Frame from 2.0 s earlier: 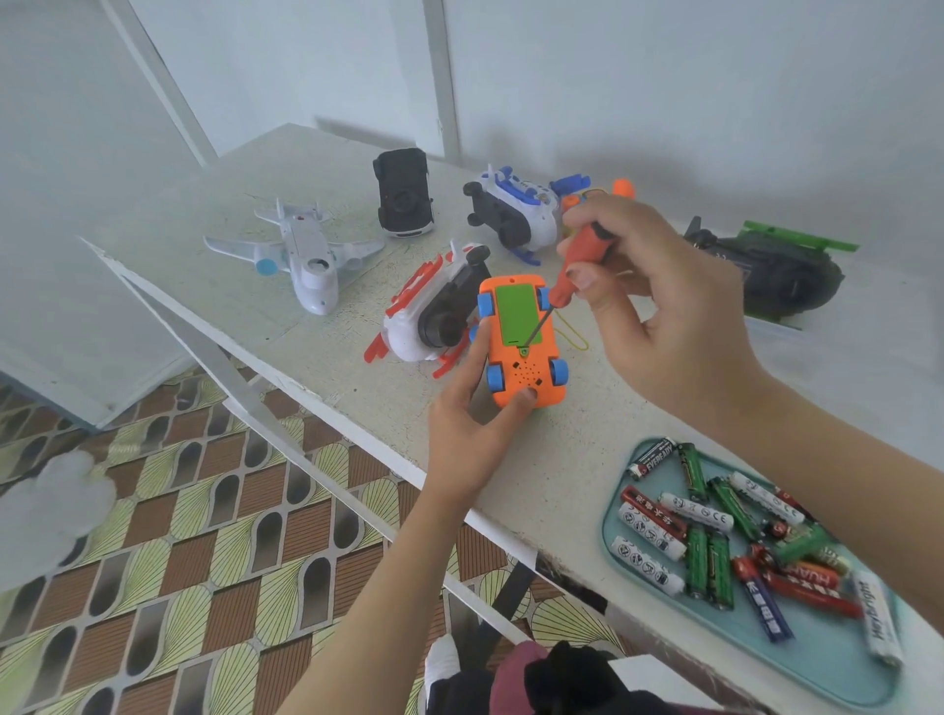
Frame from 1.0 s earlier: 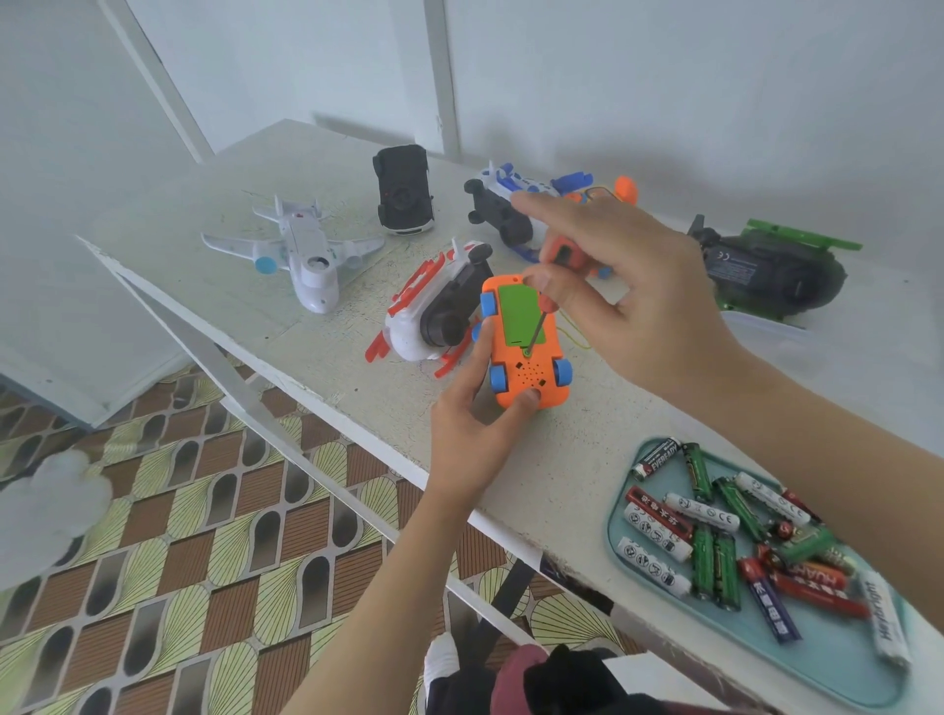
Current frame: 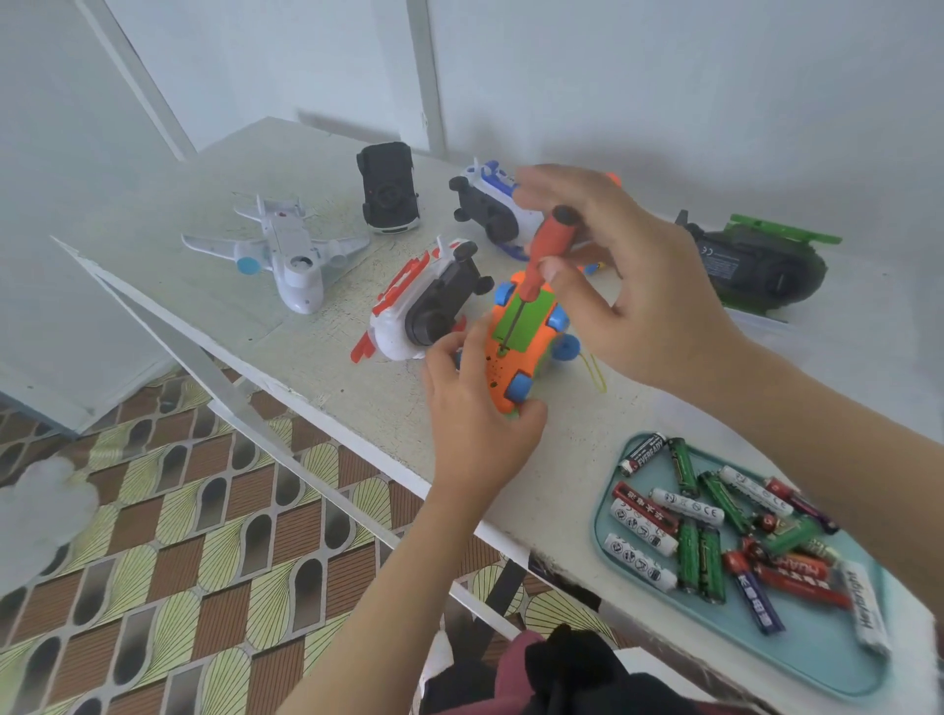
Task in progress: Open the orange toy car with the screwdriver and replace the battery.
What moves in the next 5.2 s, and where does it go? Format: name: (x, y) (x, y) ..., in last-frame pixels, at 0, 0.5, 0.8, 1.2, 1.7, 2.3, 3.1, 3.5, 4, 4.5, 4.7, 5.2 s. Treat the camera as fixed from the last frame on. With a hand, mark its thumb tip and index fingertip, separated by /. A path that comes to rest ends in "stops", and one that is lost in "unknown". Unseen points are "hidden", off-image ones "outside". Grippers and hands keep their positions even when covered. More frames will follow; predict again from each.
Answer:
orange and green toy car: (522, 341) (523, 355) (527, 357) (535, 352) (536, 352) (533, 355) (537, 350) (539, 352) (536, 350) (538, 361) (539, 365) (530, 360)
red-handled screwdriver: (535, 273) (527, 282) (530, 276) (534, 278) (528, 282) (540, 304) (560, 294) (586, 297) (587, 301) (564, 295) (576, 304) (621, 305)
left hand: (525, 398)/(489, 317) (546, 389)/(489, 333) (552, 394)/(500, 342) (553, 397)/(500, 341) (552, 398)/(497, 345) (551, 397)/(494, 343) (552, 395)/(494, 341) (551, 399)/(496, 345) (551, 397)/(496, 344) (552, 402)/(499, 346) (548, 405)/(503, 345) (524, 409)/(485, 338)
right hand: (555, 255)/(525, 179) (532, 260)/(494, 178) (490, 241)/(471, 166) (532, 221)/(486, 170) (503, 229)/(469, 167) (500, 260)/(494, 202) (572, 249)/(541, 161) (615, 216)/(580, 195) (604, 236)/(579, 200) (534, 284)/(539, 246) (546, 243)/(577, 268) (647, 231)/(634, 216)

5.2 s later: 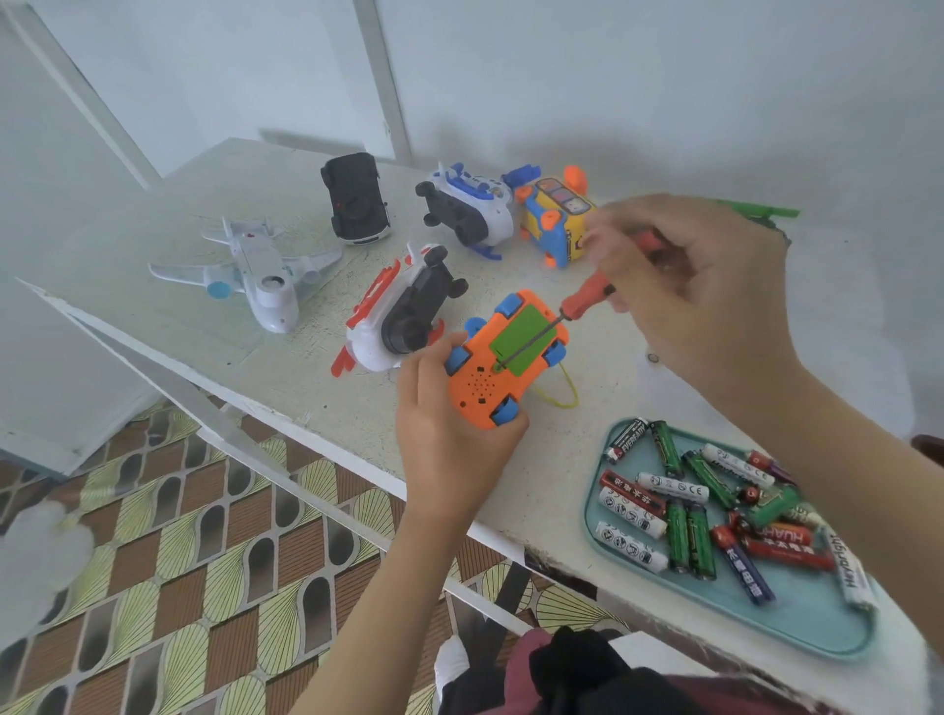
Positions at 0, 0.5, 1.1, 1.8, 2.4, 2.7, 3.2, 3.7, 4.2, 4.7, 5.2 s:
orange and green toy car: (506, 358) (511, 355) (499, 354) (512, 340) (509, 344) (507, 342) (514, 346) (505, 349) (508, 345) stops
red-handled screwdriver: (583, 298) (591, 274) (596, 293) (613, 305) (608, 332) (606, 371) (607, 325) (603, 389) (603, 346) (591, 318) (593, 366)
left hand: (506, 408)/(460, 341) (510, 403)/(477, 326) (497, 399)/(470, 325) (496, 381)/(480, 305) (496, 387)/(480, 312) (500, 384)/(479, 307) (497, 391)/(490, 312) (490, 395)/(477, 323) (493, 388)/(479, 315) (496, 380)/(477, 306) (497, 382)/(472, 311)
right hand: (599, 223)/(586, 210) (621, 209)/(601, 205) (617, 285)/(622, 275) (621, 263)/(648, 301) (606, 314)/(632, 353) (607, 354)/(620, 395) (624, 322)/(617, 319) (606, 376)/(618, 411) (616, 341)/(640, 345) (627, 309)/(625, 306) (590, 347)/(616, 402)

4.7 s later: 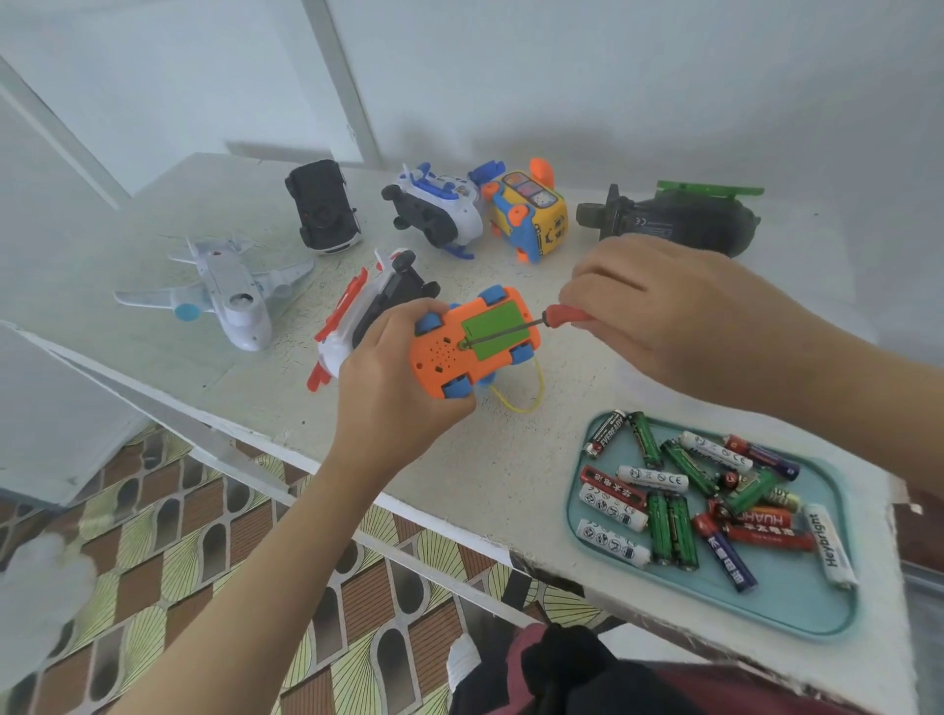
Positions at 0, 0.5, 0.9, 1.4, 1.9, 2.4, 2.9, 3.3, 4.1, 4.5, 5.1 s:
orange and green toy car: (475, 342) (471, 344) (483, 343) (485, 340) (489, 340) (495, 339) (478, 340) (482, 342) (467, 343) (469, 332) (437, 316)
red-handled screwdriver: (556, 315) (561, 364) (579, 347) (570, 333) (584, 367) (577, 313) (564, 367) (576, 345) (549, 373) (550, 390) (555, 426)
left hand: (468, 385)/(443, 310) (469, 386)/(439, 316) (470, 389)/(453, 315) (477, 385)/(457, 313) (484, 388)/(464, 312) (482, 383)/(465, 310) (478, 375)/(445, 314) (468, 387)/(448, 319) (464, 395)/(435, 328) (460, 380)/(429, 314) (441, 342)/(387, 296)
right hand: (591, 303)/(588, 301) (557, 344)/(586, 399) (575, 359)/(588, 346) (571, 332)/(607, 343) (583, 361)/(605, 390) (622, 323)/(621, 320) (562, 357)/(573, 382) (593, 353)/(593, 349) (538, 365)/(550, 404) (536, 378)/(544, 423) (537, 401)/(553, 439)

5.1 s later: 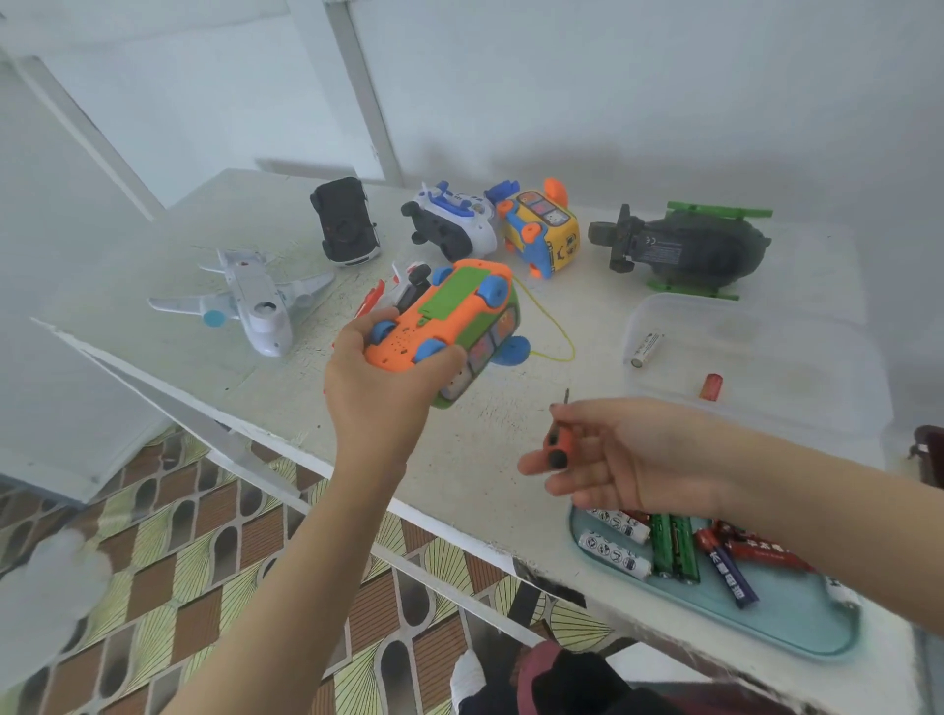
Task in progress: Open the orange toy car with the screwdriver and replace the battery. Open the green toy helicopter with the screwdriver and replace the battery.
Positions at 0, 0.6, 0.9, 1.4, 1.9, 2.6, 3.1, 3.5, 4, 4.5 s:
orange and green toy car: (450, 327) (450, 347) (463, 350) (567, 277) (806, 196) (885, 146) (683, 216) (645, 238) (644, 231) (646, 226)
red-handled screwdriver: (561, 436) (556, 466) (546, 440) stops
dark green toy helicopter: (692, 248) (692, 248) (692, 248) (692, 248) (691, 241) (694, 59) (488, 117) (453, 167) (434, 195) (467, 219)
left hand: (452, 351)/(402, 307) (452, 363)/(409, 328) (446, 359)/(425, 342) (529, 291)/(524, 297) (634, 266)/(649, 204) (653, 143)/(621, 77) (509, 199)/(461, 153) (477, 242)/(436, 199) (463, 266)/(423, 220) (491, 267)/(458, 238)
right hand: (544, 412)/(557, 448) (531, 420)/(555, 369) (509, 408)/(520, 390) (528, 333)/(523, 318) (824, 200)/(802, 238) (878, 196)/(857, 177) (665, 202)/(684, 217) (641, 230)/(651, 243) (638, 221)/(655, 237) (578, 139)/(590, 152)

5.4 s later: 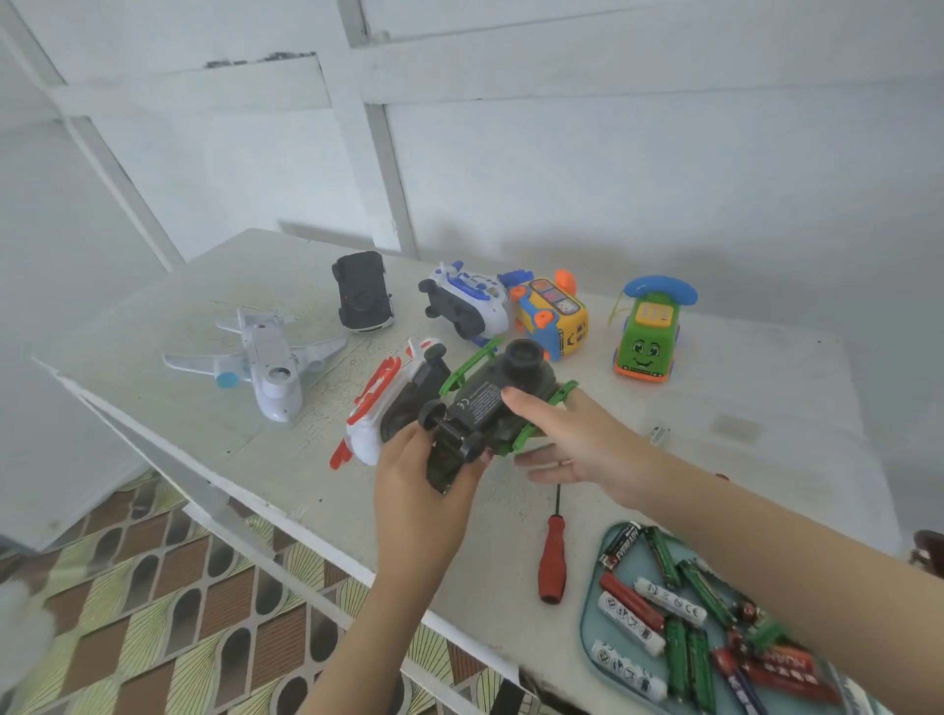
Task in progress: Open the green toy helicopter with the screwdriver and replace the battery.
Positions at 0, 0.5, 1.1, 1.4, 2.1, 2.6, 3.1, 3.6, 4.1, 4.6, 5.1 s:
red-handled screwdriver: (556, 531) (555, 514) (553, 344) (502, 396) (488, 399) (484, 398) (487, 397) (475, 408) (482, 402) (488, 390) (484, 387)
dark green toy helicopter: (494, 401) (497, 418) (499, 436) (489, 441) stops
left hand: (483, 450)/(465, 448) (478, 465)/(457, 435) (475, 479)/(458, 432) (476, 476)/(455, 428) (473, 472)/(453, 425) (472, 474)/(453, 428) (471, 473)/(434, 422) stops
right hand: (497, 389)/(524, 402) (540, 514)/(577, 544) (536, 323)/(545, 313) (506, 377)/(503, 355) (495, 381)/(485, 357) (489, 345)/(478, 313) (482, 371)/(481, 341) (463, 372)/(454, 343) (475, 353)/(471, 321) (484, 335)/(474, 310) (476, 333)/(467, 317)

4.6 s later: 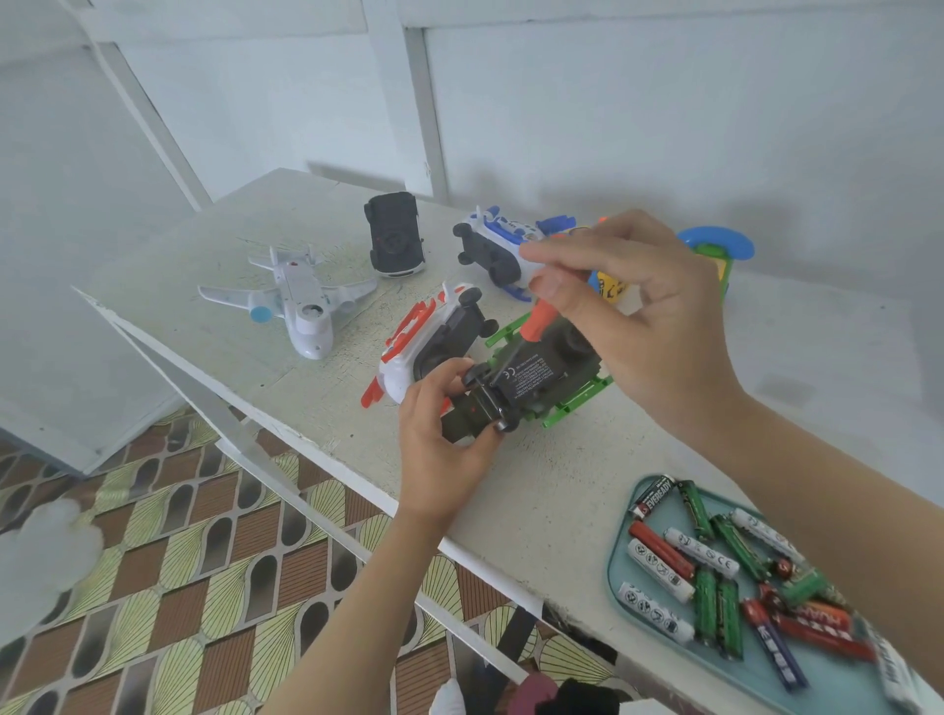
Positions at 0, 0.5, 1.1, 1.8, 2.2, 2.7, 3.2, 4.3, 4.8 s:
red-handled screwdriver: (537, 323) (532, 322) (522, 320) (543, 331) (603, 395) (613, 418) (604, 426) (552, 347) (529, 349)
dark green toy helicopter: (528, 376) (528, 377) (527, 378) (525, 380) (535, 368) (539, 359) (539, 362) (524, 375) (523, 377)
left hand: (507, 414)/(478, 359) (505, 417)/(474, 363) (507, 418)/(476, 365) (504, 416)/(478, 367) (526, 418)/(490, 361) (535, 407)/(496, 359) (529, 413)/(496, 363) (496, 414)/(475, 355) (497, 417)/(480, 358)
right hand: (541, 259)/(533, 230) (531, 258)/(522, 241) (524, 262)/(503, 234) (555, 313)/(534, 276) (612, 405)/(612, 409) (618, 424)/(645, 430) (613, 425)/(631, 445) (572, 330)/(564, 288) (536, 345)/(516, 285)

